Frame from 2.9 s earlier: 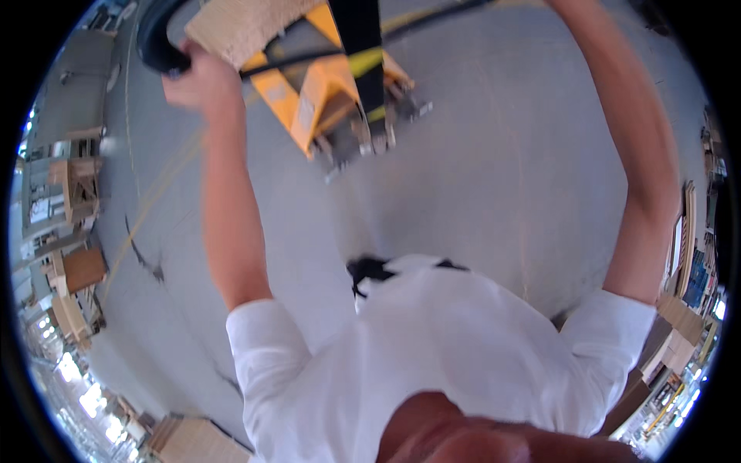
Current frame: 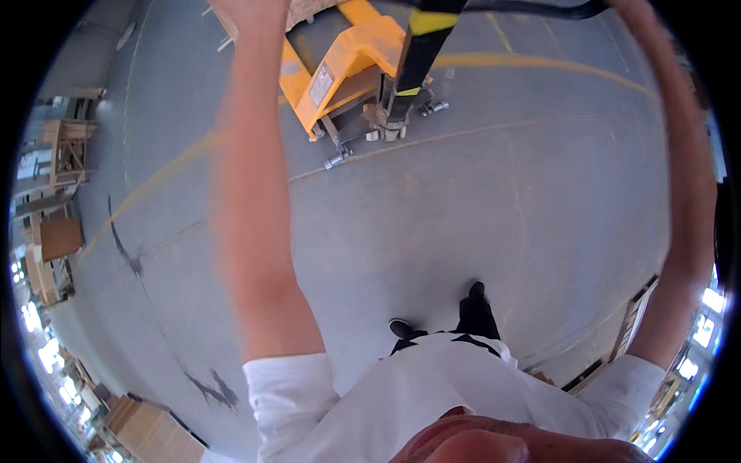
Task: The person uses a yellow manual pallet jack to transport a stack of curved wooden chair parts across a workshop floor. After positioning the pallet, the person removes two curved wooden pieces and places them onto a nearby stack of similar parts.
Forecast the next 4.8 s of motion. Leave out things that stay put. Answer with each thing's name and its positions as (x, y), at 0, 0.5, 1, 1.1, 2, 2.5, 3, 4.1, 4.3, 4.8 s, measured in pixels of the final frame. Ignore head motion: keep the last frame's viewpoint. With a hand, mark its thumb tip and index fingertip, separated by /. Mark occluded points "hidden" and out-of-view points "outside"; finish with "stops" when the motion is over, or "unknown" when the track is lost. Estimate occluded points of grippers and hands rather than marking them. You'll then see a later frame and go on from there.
yellow manual pallet jack: (357, 64) (392, 70) (439, 23) (450, 43) (525, 143) (608, 203) (580, 193) (545, 159) (590, 186) (595, 184)
stack of wooden chair parts: (303, 7) outside outside outside (526, 16) (658, 110) (630, 74) (575, 15) (639, 76) (644, 79)
left hand: outside outside/(220, 11) outside outside (507, 349)/(500, 338) (518, 345)/(512, 338) (515, 340)/(504, 334) (511, 344)/(498, 340) (517, 339)/(506, 333) (523, 333)/(510, 328)

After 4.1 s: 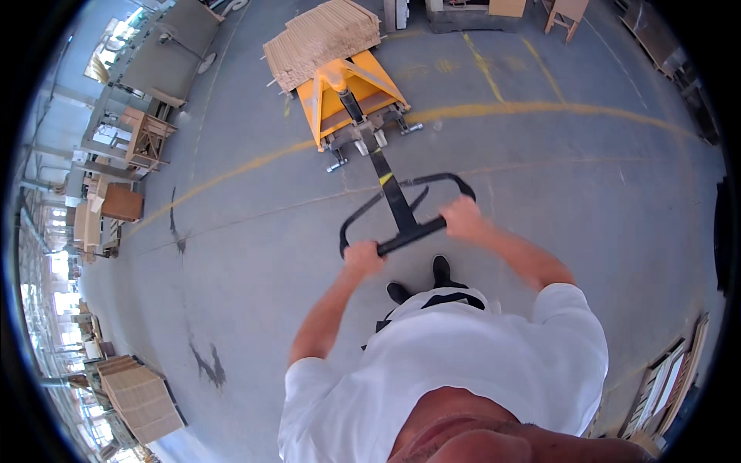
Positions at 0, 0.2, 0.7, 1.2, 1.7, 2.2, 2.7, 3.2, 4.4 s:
left hand: (382, 255)/(373, 250) (361, 224)/(354, 219) (363, 217)/(355, 213) (371, 230)/(363, 224) (385, 252)/(377, 247) (397, 264)/(386, 258) (399, 270)/(390, 265) (400, 271)/(393, 266) (382, 250)/(378, 243)
right hand: (451, 224)/(445, 217) (437, 187)/(434, 178) (436, 179)/(433, 170) (446, 192)/(442, 187) (452, 218)/(450, 212) (458, 231)/(456, 227) (458, 242)/(455, 234) (459, 244)/(456, 236) (456, 216)/(452, 204)

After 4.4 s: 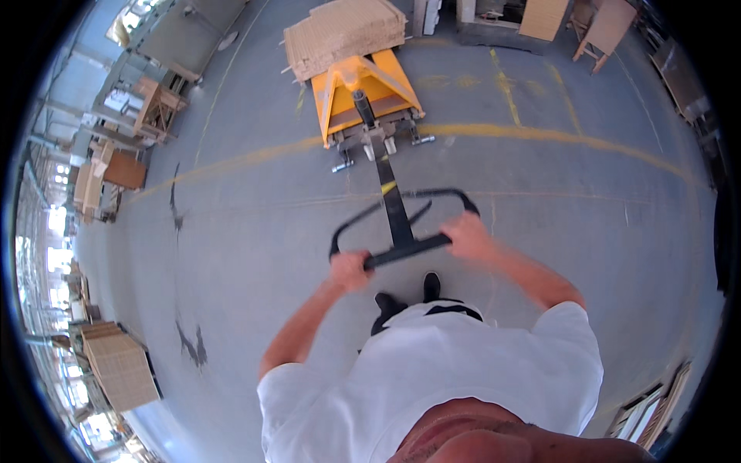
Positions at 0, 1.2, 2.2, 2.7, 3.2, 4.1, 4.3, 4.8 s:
yellow manual pallet jack: (364, 100) (319, 35) (365, 37) (332, 50) (342, 78) (369, 173) (406, 190) (418, 189)
stack of wooden chair parts: (344, 35) outside outside outside (331, 14) (426, 43) (495, 71) (528, 96)
left hand: (369, 271)/(367, 263) (265, 21)/(259, 22) (258, 27)/(251, 29) (268, 36)/(263, 31) (268, 81)/(262, 76) (213, 188)/(200, 188) (210, 191)/(197, 192) (217, 160)/(203, 158)
right hand: (450, 248)/(447, 235) outside outside outside (382, 5)/outside (351, 20)/(360, 14) (380, 22)/(390, 12) (393, 24)/(401, 15)

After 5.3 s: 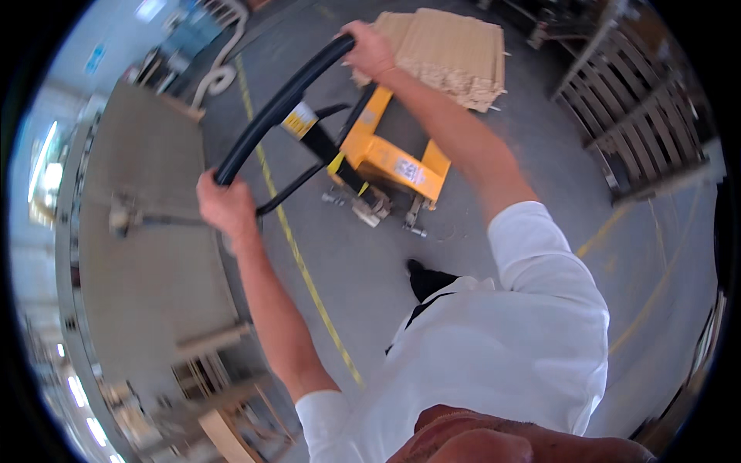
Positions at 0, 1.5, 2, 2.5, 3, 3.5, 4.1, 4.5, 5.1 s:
yellow manual pallet jack: (391, 160) (351, 136) (324, 111) (313, 112) (305, 108) (303, 104) (264, 110) (283, 122) (308, 125)
stack of wooden chair parts: (438, 58) (407, 66) (353, 59) (336, 61) (324, 59) (318, 59) (269, 81) (288, 83) (316, 81)
left hand: (229, 173)/(217, 170) (255, 100)/(249, 95) (293, 56)/(292, 51) (301, 49)/(300, 45) (305, 50)/(304, 45) (309, 49)/(308, 46) (251, 107)/(248, 106) (236, 178)/(239, 172) (238, 203)/(242, 199)
right hand: (340, 46)/(341, 35) (355, 47)/(355, 39) (327, 78)/(336, 72) (310, 80)/(320, 80) (314, 83)/(320, 84) (317, 85)/(324, 83) (253, 151)/(251, 144) (244, 213)/(245, 212) (250, 235)/(253, 234)

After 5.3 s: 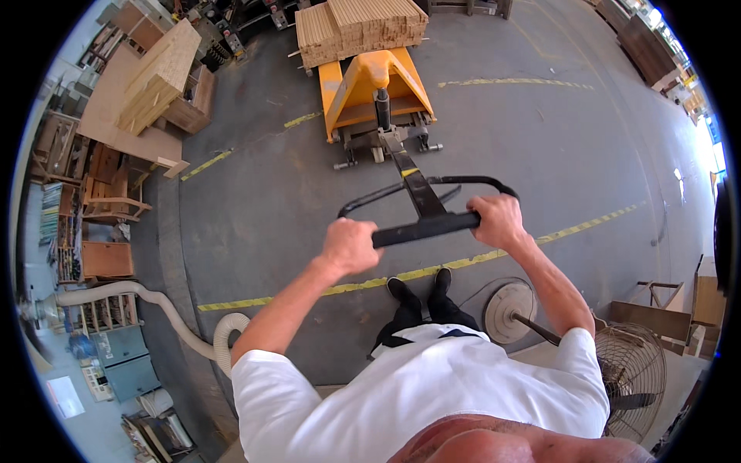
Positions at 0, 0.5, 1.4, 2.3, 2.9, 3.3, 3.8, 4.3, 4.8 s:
yellow manual pallet jack: (377, 100) (418, 100) (407, 95) (408, 97) (404, 97) (411, 99) (410, 99) (415, 99) (419, 98)
stack of wooden chair parts: (360, 29) (413, 30) (401, 20) (401, 20) (397, 22) (405, 25) (406, 21) (410, 20) (416, 20)
left hand: (381, 254)/(372, 246) (381, 266)/(375, 257) (409, 311)/(404, 302) (414, 308)/(408, 299) (416, 313)/(410, 306) (412, 303)/(407, 294) (412, 295)/(407, 288) (409, 291)/(405, 285) (408, 288)/(405, 281)
right hand: (474, 226)/(474, 217) (470, 239)/(473, 230) (476, 291)/(474, 283) (476, 287)/(477, 277) (477, 292)/(477, 287) (478, 282)/(480, 273) (479, 273)/(481, 267) (479, 269)/(482, 261) (481, 263)/(483, 257)

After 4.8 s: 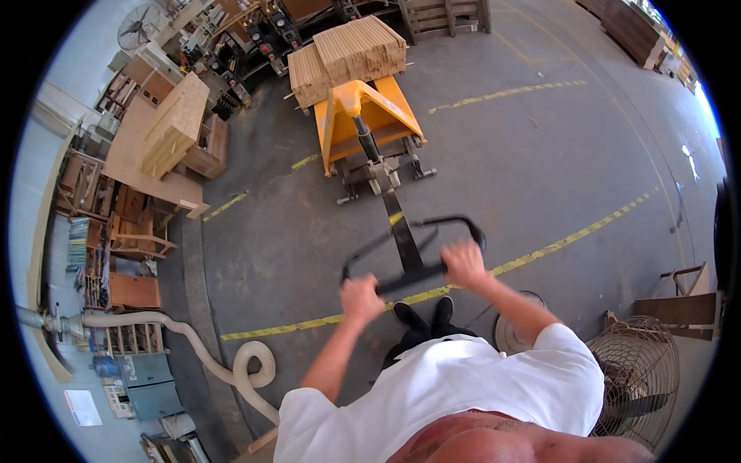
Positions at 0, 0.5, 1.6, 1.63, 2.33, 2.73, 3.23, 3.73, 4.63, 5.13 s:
left hand: (377, 295)/(373, 288) (369, 284)/(367, 277) (388, 303)/(387, 295) (392, 310)/(392, 302) (395, 314)/(392, 307) (390, 308)/(388, 303) (382, 295)/(379, 289) (371, 279)/(367, 273) (381, 291)/(375, 282) (385, 292)/(378, 284)
right hand: (448, 267)/(448, 260) (445, 253)/(445, 246) (460, 273)/(458, 269) (461, 281)/(459, 277) (459, 288)/(457, 282) (456, 284)/(455, 278) (453, 272)/(452, 265) (444, 252)/(444, 244) (451, 261)/(449, 255) (452, 260)/(451, 255)

